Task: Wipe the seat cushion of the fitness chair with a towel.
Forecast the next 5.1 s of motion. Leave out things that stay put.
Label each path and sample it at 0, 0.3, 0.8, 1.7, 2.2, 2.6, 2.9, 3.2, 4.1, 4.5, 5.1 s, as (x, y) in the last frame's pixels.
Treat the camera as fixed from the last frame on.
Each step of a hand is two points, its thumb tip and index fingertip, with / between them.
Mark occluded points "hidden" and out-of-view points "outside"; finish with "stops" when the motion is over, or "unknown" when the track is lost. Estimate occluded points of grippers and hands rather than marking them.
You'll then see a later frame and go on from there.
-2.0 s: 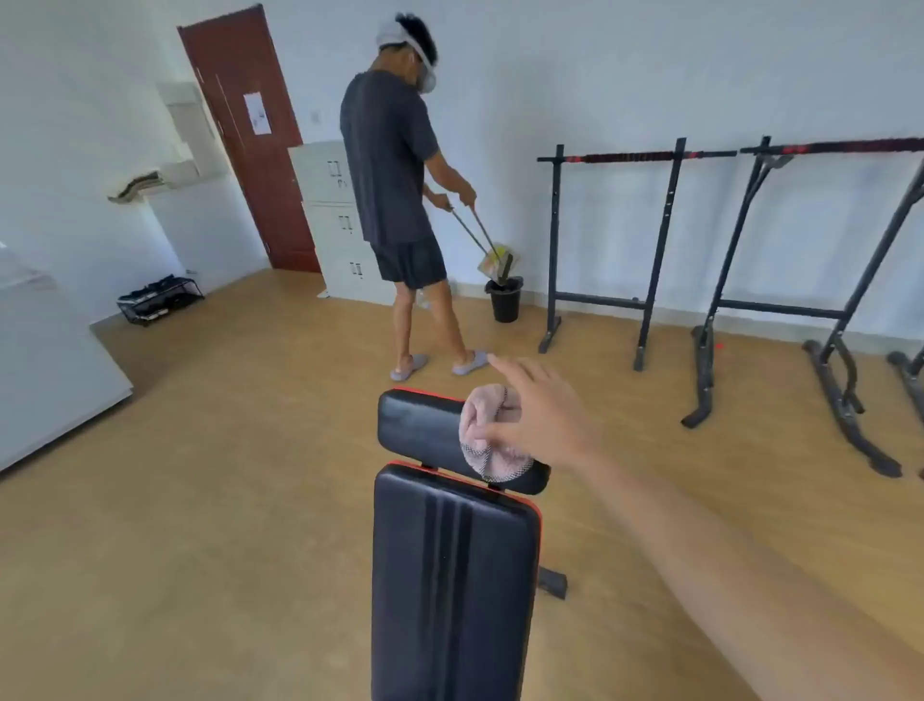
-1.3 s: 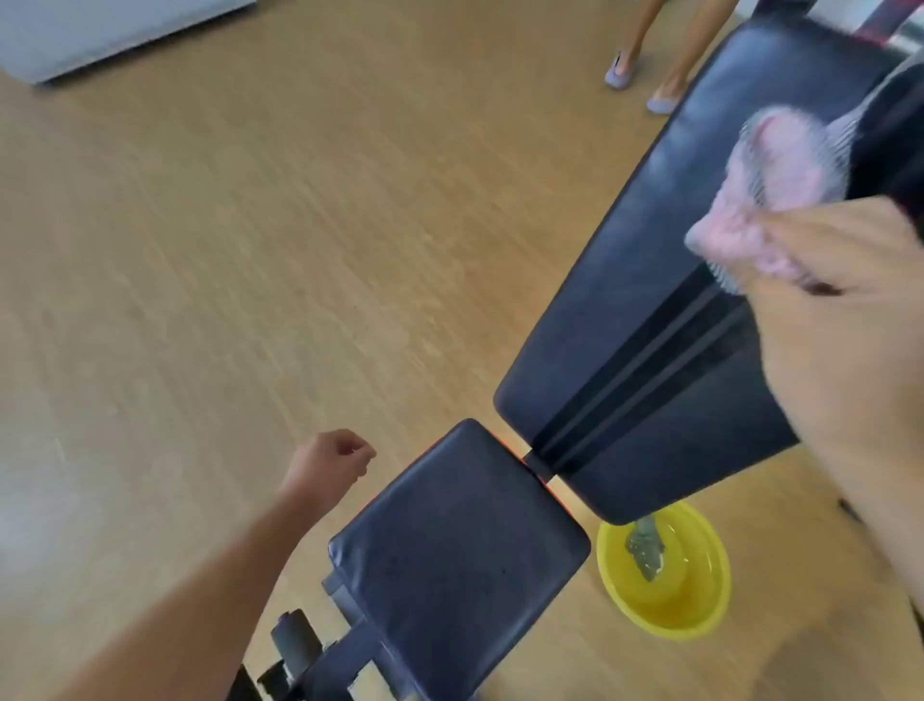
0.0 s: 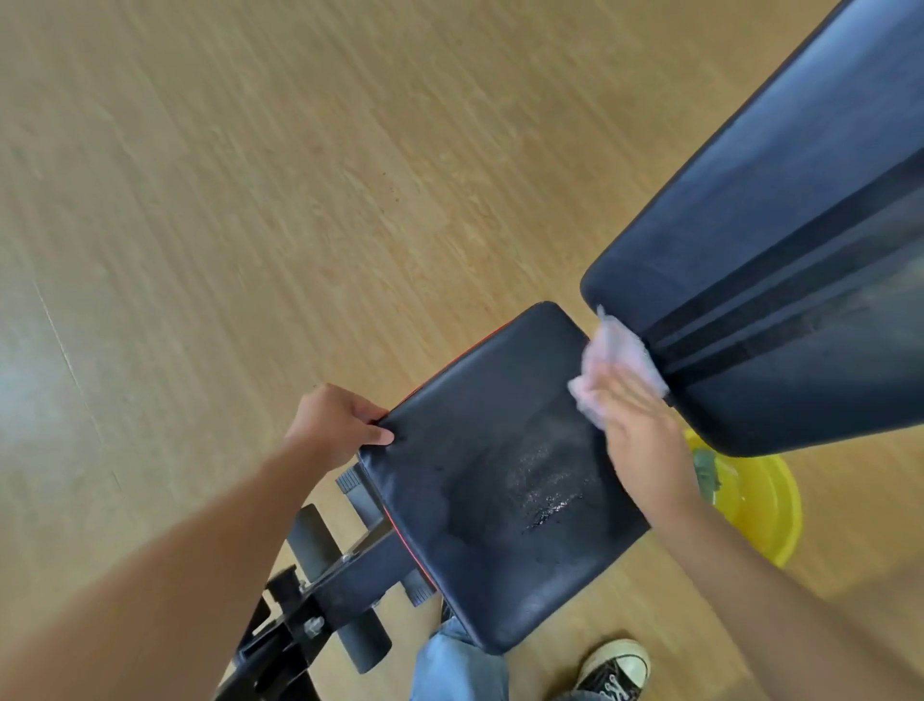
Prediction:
pink towel with grey trim: (616, 366) (480, 529) (478, 526) (482, 610) (578, 554) (550, 548) (507, 566) (644, 456) (660, 458) (575, 502) (552, 412)
right hand: (607, 416)/(575, 385) (500, 564)/(472, 546) (510, 538)/(486, 516) (507, 621)/(491, 640) (593, 567)/(595, 599) (572, 562)/(560, 578) (524, 594)/(498, 595) (646, 475)/(639, 465) (670, 465)/(679, 479) (573, 522)/(574, 552) (572, 419)/(548, 406)

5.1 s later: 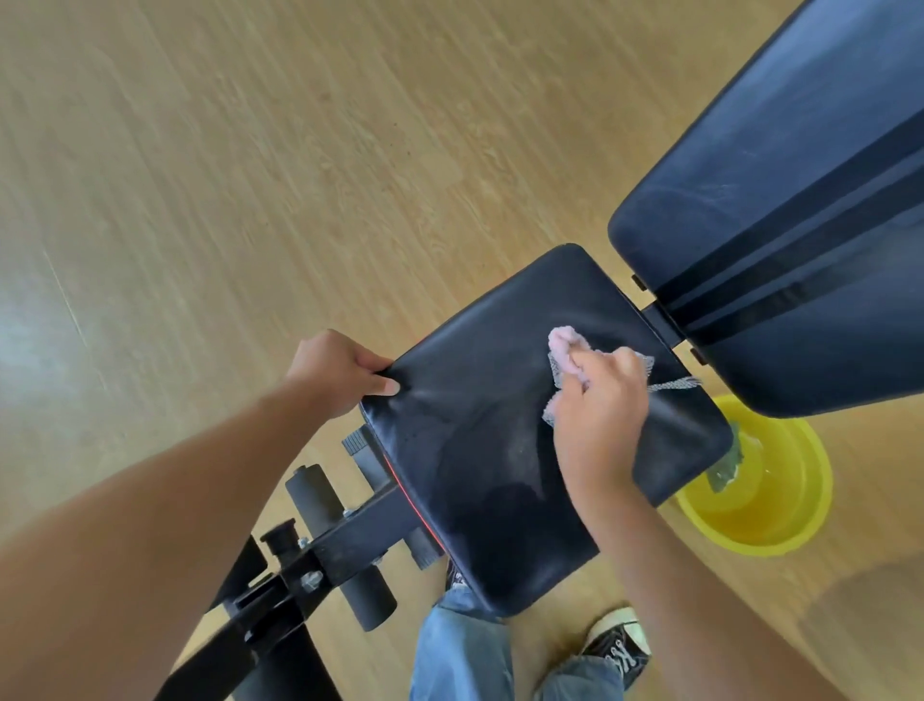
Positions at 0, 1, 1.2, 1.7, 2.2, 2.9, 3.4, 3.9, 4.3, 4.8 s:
pink towel with grey trim: (573, 364) (529, 332) (465, 461) (461, 443) (471, 379) (382, 394) (411, 394) (472, 431) (415, 475) (481, 511)
left hand: (398, 383)/(395, 363) (399, 387)/(397, 367) (400, 387)/(399, 365) (395, 388)/(399, 372) (353, 342)/(387, 369) (344, 354)/(380, 376) (355, 386)/(390, 372) (359, 387)/(387, 371) (364, 384)/(385, 373) (360, 386)/(383, 378)
right hand: (596, 372)/(569, 357) (531, 349)/(506, 327) (497, 465)/(470, 474) (507, 449)/(465, 450) (505, 411)/(462, 399) (391, 415)/(368, 416) (459, 419)/(428, 408) (522, 439)/(477, 430) (447, 465)/(432, 489) (509, 504)/(498, 537)

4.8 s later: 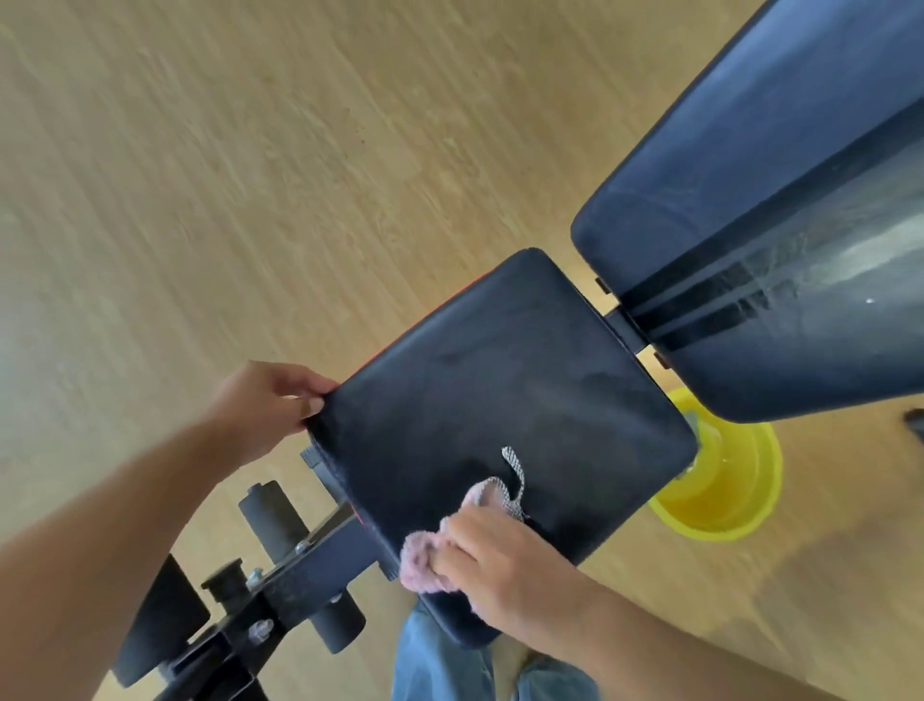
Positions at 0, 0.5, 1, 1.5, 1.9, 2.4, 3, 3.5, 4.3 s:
pink towel with grey trim: (448, 538) (438, 459) (371, 360) (355, 354) (343, 365) (353, 356) (507, 233) (550, 244) (697, 494)
left hand: (312, 406)/(337, 396) (312, 413)/(340, 400) (315, 407)/(345, 395) (338, 411)/(327, 397) (335, 411)/(320, 402) (335, 416)/(330, 408) (338, 410)/(337, 404) stops
right hand: (477, 530)/(467, 564) (491, 472)/(452, 476) (394, 365)/(371, 371) (385, 351)/(367, 365) (345, 384)/(341, 407) (374, 350)/(356, 366) (548, 252)/(530, 263) (584, 285)/(560, 276) (706, 456)/(736, 508)

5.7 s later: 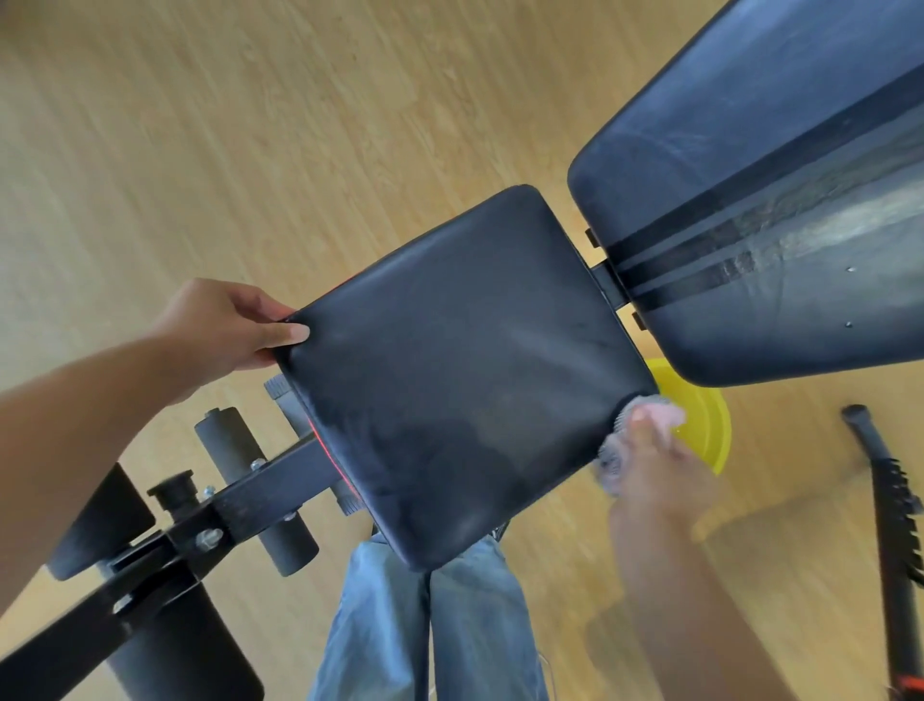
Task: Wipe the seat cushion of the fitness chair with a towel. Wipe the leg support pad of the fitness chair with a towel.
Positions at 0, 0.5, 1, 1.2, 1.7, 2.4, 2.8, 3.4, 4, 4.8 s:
pink towel with grey trim: hidden (650, 418) (344, 578) (285, 508) (288, 490) (301, 494) (319, 316) (287, 378) (526, 354) outside
left hand: (305, 334)/(294, 325) (304, 333)/(294, 323) (310, 330)/(294, 322) (304, 334)/(291, 327) (305, 331)/(291, 322) (302, 332)/(288, 323) (298, 336)/(292, 325) (250, 305)/(287, 318) (414, 286)/(409, 276) outside

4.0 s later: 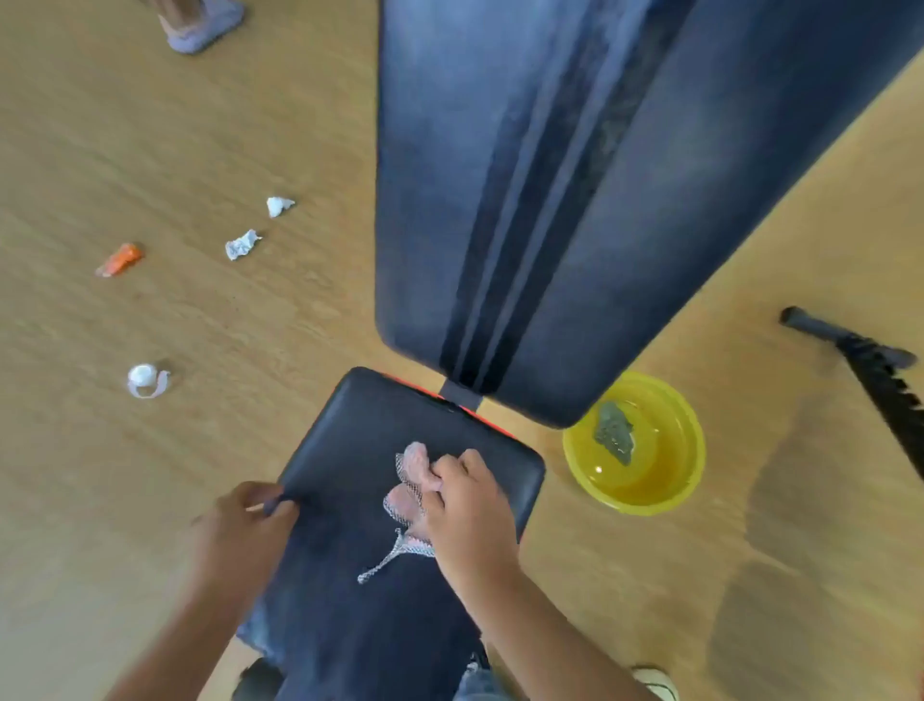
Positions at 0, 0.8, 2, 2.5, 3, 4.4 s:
pink towel with grey trim: (413, 499) outside outside outside outside outside
left hand: (287, 513)/(290, 500) outside outside outside outside outside
right hand: (428, 493)/(434, 494) outside outside outside outside outside

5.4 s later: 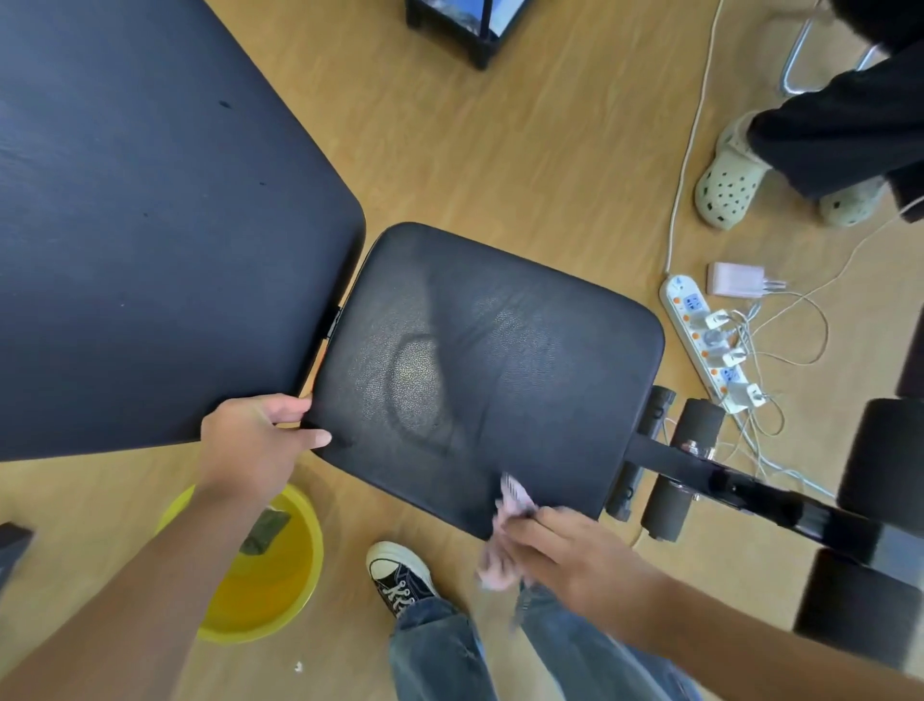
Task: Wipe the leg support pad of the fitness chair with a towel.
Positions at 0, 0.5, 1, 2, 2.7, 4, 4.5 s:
pink towel with grey trim: (507, 538) (527, 547) (437, 516) (316, 345) (360, 253) (453, 238) (455, 242)
right hand: (516, 538)/(506, 548) (530, 525)/(528, 544) (447, 518)/(460, 546) (320, 398)/(325, 390) (393, 246)/(378, 245) (468, 255)/(483, 257) (460, 222)/(474, 258)

